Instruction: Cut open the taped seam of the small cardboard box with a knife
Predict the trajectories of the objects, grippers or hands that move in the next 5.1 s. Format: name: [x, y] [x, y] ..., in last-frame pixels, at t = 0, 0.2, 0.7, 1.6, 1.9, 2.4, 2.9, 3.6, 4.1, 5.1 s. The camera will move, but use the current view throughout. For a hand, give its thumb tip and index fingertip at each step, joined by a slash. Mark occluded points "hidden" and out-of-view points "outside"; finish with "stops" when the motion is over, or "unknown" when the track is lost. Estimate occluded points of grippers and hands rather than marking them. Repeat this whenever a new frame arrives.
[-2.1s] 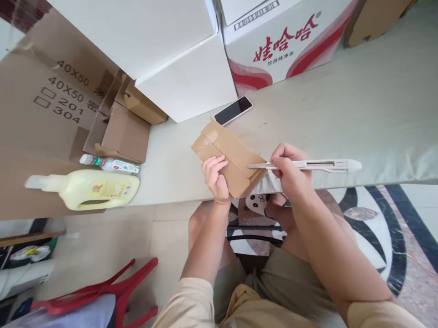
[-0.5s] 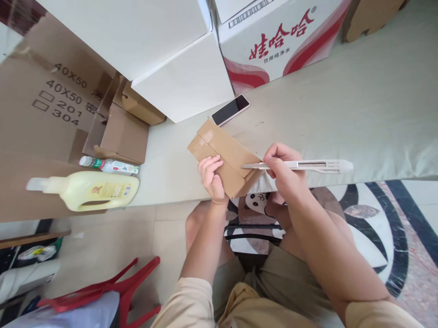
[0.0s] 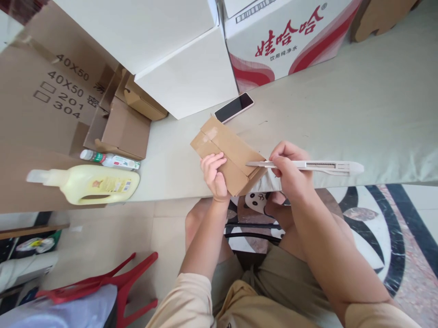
white utility knife: [311, 166] [318, 172] [336, 187] [332, 186] [340, 178] [340, 170] [337, 174] [334, 180] [332, 182] [331, 183]
right hand: [271, 159]/[275, 167] [278, 160]/[279, 169] [287, 170]/[289, 179] [281, 169]/[286, 177] [285, 166]/[290, 175] [292, 162]/[295, 171] [287, 164]/[288, 173] [287, 168]/[289, 174] stops

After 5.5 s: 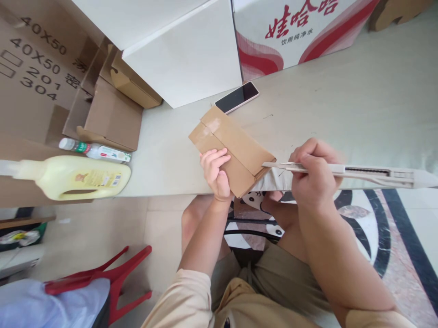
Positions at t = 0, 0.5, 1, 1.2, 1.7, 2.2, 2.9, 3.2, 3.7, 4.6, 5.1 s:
small taped cardboard box: [231, 149] [231, 151] [231, 151] [231, 150] [231, 152] [228, 151] [241, 142] [240, 143] [239, 147] [241, 144] [233, 149]
white utility knife: [355, 171] [347, 178] [320, 172] [342, 168] [324, 165] [340, 161] [354, 144] [343, 135] [372, 143] [248, 156] [210, 151]
left hand: [220, 170]/[230, 160] [220, 172]/[231, 161] [221, 171]/[231, 160] [221, 170]/[231, 160] [220, 170]/[230, 159] [218, 171]/[227, 160] [293, 180]/[284, 174] [289, 174]/[283, 169] [232, 175]/[239, 176] [206, 127]/[208, 117] [213, 128]/[209, 123]
right hand: [298, 159]/[300, 169] [295, 162]/[297, 172] [283, 157]/[285, 153] [304, 146]/[293, 158] [281, 148]/[288, 150] [340, 140]/[311, 150] [312, 149]/[299, 157] [303, 149]/[288, 150] [345, 135]/[320, 139] [252, 157]/[249, 138] [217, 149]/[216, 137]

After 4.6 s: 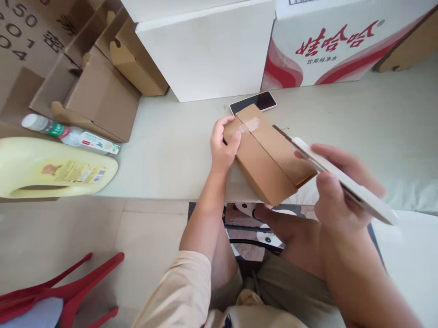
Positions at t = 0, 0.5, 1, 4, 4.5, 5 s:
small taped cardboard box: [268, 153] [259, 157] [253, 152] [273, 161] [436, 158] outside
white utility knife: [335, 175] [274, 156] [357, 194] hidden [284, 178] [284, 178]
left hand: [239, 130]/[236, 119] [242, 132]/[240, 126] [217, 132]/[216, 127] unknown
right hand: [318, 173]/[307, 151] [259, 157]/[254, 143] [334, 183]/[328, 179] [371, 250]/[317, 207] outside outside

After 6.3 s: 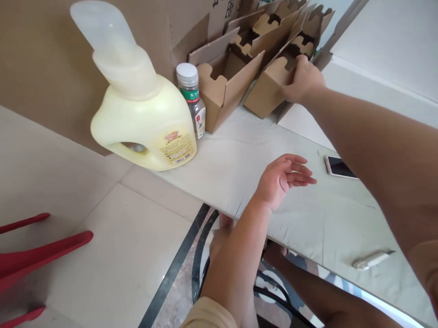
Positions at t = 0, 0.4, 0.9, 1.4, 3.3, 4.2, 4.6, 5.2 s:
open-topped cardboard box with tabbed flaps: [274, 82] [284, 101] [396, 224] [402, 233] [376, 231] [382, 229] stops
left hand: [294, 161]/[302, 165] [253, 160]/[256, 161] [371, 200]/[350, 195] [380, 209]/[326, 206] [337, 210]/[315, 216] [372, 208]/[366, 203] [365, 202]/[368, 203] [375, 202]/[369, 203]
right hand: [293, 70]/[299, 69] [312, 117]/[311, 116] [418, 257]/outside outside/[415, 232] [428, 253]/[418, 222] [404, 241]/[395, 225] [398, 240]/[406, 227] [389, 236]/[390, 226]

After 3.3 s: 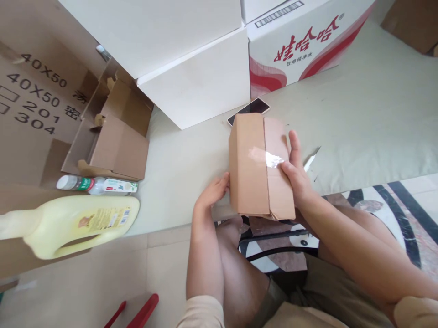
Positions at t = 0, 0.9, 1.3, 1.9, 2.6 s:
open-topped cardboard box with tabbed flaps: [261, 167] [246, 170] stops
left hand: [232, 172]/[236, 182] [218, 168]/[227, 159] [210, 167]/[225, 160] stops
right hand: [278, 163]/[271, 139] [267, 165]/[261, 155] [272, 163]/[271, 149] [271, 162]/[269, 153] [271, 162]/[268, 154]

